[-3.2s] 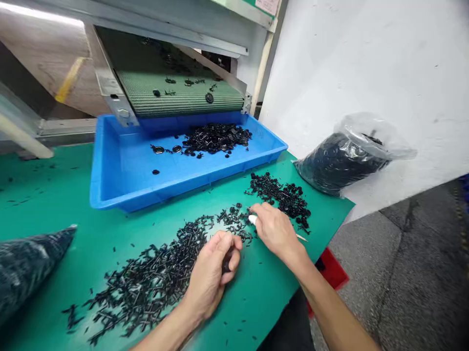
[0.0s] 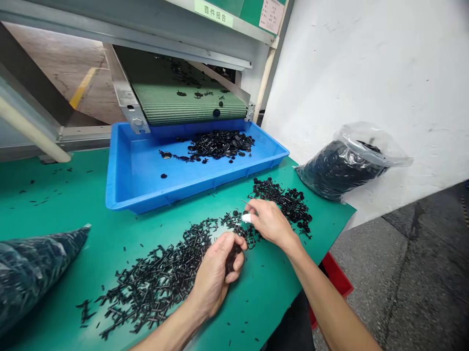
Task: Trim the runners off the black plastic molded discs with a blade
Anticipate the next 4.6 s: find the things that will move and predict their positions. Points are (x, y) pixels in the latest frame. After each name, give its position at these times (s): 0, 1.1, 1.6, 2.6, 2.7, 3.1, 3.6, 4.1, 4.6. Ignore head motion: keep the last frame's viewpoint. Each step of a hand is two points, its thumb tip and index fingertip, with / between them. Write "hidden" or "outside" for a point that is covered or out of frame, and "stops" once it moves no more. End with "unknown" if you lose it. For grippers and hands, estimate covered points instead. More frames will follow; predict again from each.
white-handled trimming blade: (268, 221) (285, 271) (267, 256) (265, 240) (265, 246) (268, 251) (278, 254) (272, 261) (284, 273)
black plastic disc: (245, 213) (247, 242) (247, 243) hidden hidden hidden hidden hidden hidden
black plastic disc: hidden hidden hidden (246, 235) (247, 239) (249, 243) (246, 238) (248, 243) (248, 244)
left hand: (235, 234)/(244, 246) (244, 236)/(247, 236) (249, 243)/(248, 243) (241, 235)/(244, 253) (244, 237)/(246, 251) (245, 239)/(250, 245) (247, 239)/(248, 238) (247, 241)/(251, 242) (248, 242)/(248, 239)
right hand: (254, 214)/(245, 214) (261, 253)/(249, 249) (262, 253)/(257, 263) (260, 239)/(245, 237) (260, 245)/(245, 245) (263, 248)/(252, 245) (275, 251)/(254, 233) (266, 249)/(244, 239) (265, 262)/(251, 245)

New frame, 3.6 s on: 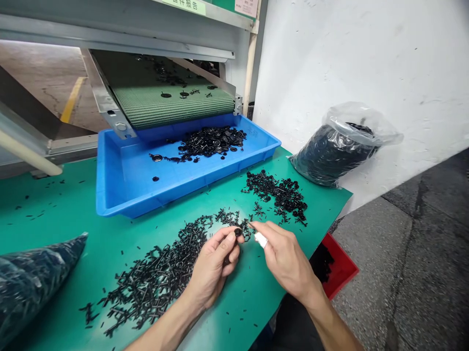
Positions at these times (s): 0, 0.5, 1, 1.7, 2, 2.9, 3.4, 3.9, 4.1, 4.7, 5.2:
white-handled trimming blade: (271, 244) (265, 251) (279, 262) (266, 251) (308, 252) (273, 224) (275, 240) (276, 243) (277, 239) (331, 252) (304, 249)
handful of black discs: (226, 259) hidden hidden hidden (228, 251) (123, 267) hidden hidden hidden hidden hidden
left hand: (238, 233)/(241, 231) (239, 234)/(245, 235) (240, 235)/(242, 233) (237, 233)/(240, 232) (235, 231)/(237, 230) (129, 240)/(127, 240) unknown
right hand: (268, 242)/(246, 227) (259, 240)/(237, 233) (259, 253)/(245, 238) (260, 243)/(255, 253) (286, 232)/(276, 231) (254, 212)/(248, 210) (250, 229)/(242, 223) (250, 231)/(245, 231) (250, 231)/(245, 228) (310, 231)/(302, 225) (287, 229)/(280, 228)

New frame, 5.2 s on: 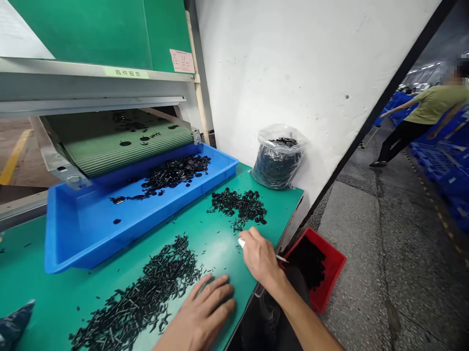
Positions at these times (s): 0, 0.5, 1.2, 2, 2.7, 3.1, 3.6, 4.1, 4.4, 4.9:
white-handled trimming blade: (267, 252) (284, 238) (281, 234) (281, 239) (262, 246) (262, 243) (253, 246) (253, 244) (263, 249) (268, 254)
left hand: (222, 311)/(236, 304) (240, 235)/(243, 227) (245, 251)/(250, 244) (237, 285)/(251, 273) (238, 239)/(243, 237) (237, 235)/(240, 237) (232, 233)/(240, 238) (238, 236)/(242, 236) (236, 236)/(237, 234) (239, 239)/(237, 238)
right hand: (250, 237)/(244, 238) (267, 225)/(261, 222) (267, 226)/(261, 223) (265, 227)/(261, 225) (256, 240)/(247, 236) (255, 241)/(244, 235) (250, 243)/(237, 238) (254, 243)/(233, 235) (260, 246)/(246, 236) (253, 249)/(242, 240)

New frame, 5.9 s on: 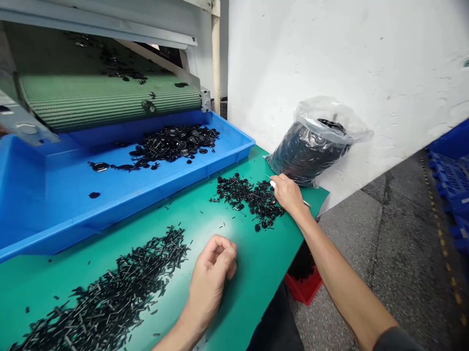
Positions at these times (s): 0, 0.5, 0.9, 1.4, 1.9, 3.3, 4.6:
white-handled trimming blade: (292, 193) (259, 215) (265, 177) (253, 201) (266, 281) (260, 288) (245, 298)
pile of black discs with runners: (251, 198) (234, 224) (233, 225) (225, 223) stops
black plastic disc: hidden hidden hidden hidden (243, 264) (230, 282) (219, 273)
left hand: (233, 245)/(230, 256) (222, 245)/(222, 262) (208, 245)/(210, 261) (214, 248)/(218, 238) (205, 266)/(204, 269) (227, 283)/(229, 279) (223, 275)/(222, 270)
right hand: (270, 184)/(268, 183) (244, 209)/(234, 208) (251, 172)/(245, 172) (239, 199)/(227, 193) (262, 272)/(244, 265) (250, 284)/(230, 279) (238, 290)/(224, 293)

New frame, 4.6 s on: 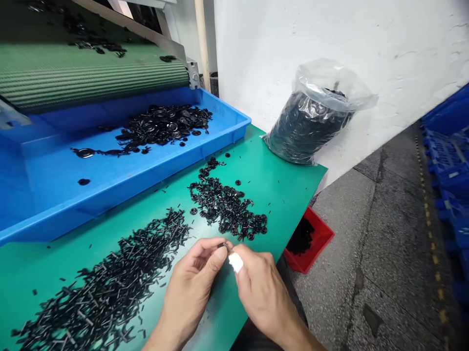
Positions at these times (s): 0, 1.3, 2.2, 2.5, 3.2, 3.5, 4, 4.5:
white-handled trimming blade: (249, 267) (266, 265) (263, 278) (245, 265) (265, 247) (257, 253) (255, 258) (253, 261)
black plastic disc: hidden hidden hidden hidden (244, 231) (233, 239) (220, 242) (222, 243)
left hand: (227, 248)/(226, 244) (225, 242)/(231, 238) (226, 244)/(224, 239) (223, 242)/(223, 239) (216, 235)/(227, 248) (226, 241)/(231, 238) (222, 243)/(225, 234) (221, 244)/(220, 238)
right hand: (243, 261)/(229, 265) (259, 258)/(234, 235) (241, 260)/(226, 258) (238, 260)/(230, 274) (255, 236)/(241, 228) (248, 243)/(234, 241) (253, 252)/(232, 240) (250, 254)/(231, 247)

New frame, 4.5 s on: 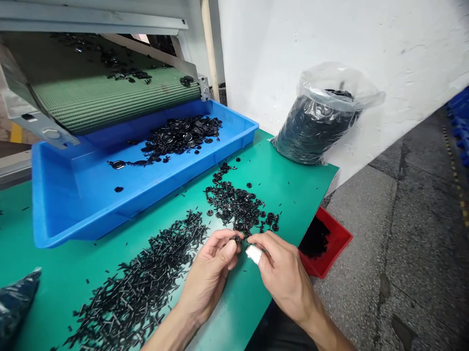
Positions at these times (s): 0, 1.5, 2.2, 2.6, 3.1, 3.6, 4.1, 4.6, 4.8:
white-handled trimming blade: (267, 257) (277, 272) (267, 259) (290, 248) (264, 258) (269, 258) (272, 261) (267, 262) (275, 271)
black plastic disc: hidden hidden hidden (271, 231) (242, 248) stops
left hand: (237, 241)/(236, 236) (242, 246)/(238, 240) (239, 242)/(240, 237) (234, 234)/(236, 230) (240, 240)/(249, 241) (240, 242)/(246, 240) (241, 245)/(245, 237) (244, 249)/(247, 244) (241, 247)/(244, 240)
right hand: (264, 251)/(246, 244) (259, 259)/(243, 245) (263, 252)/(254, 262) (283, 237)/(268, 228) (261, 255)/(233, 251) (268, 256)/(245, 246) (269, 253)/(246, 238) (264, 253)/(241, 241) (269, 258)/(248, 241)

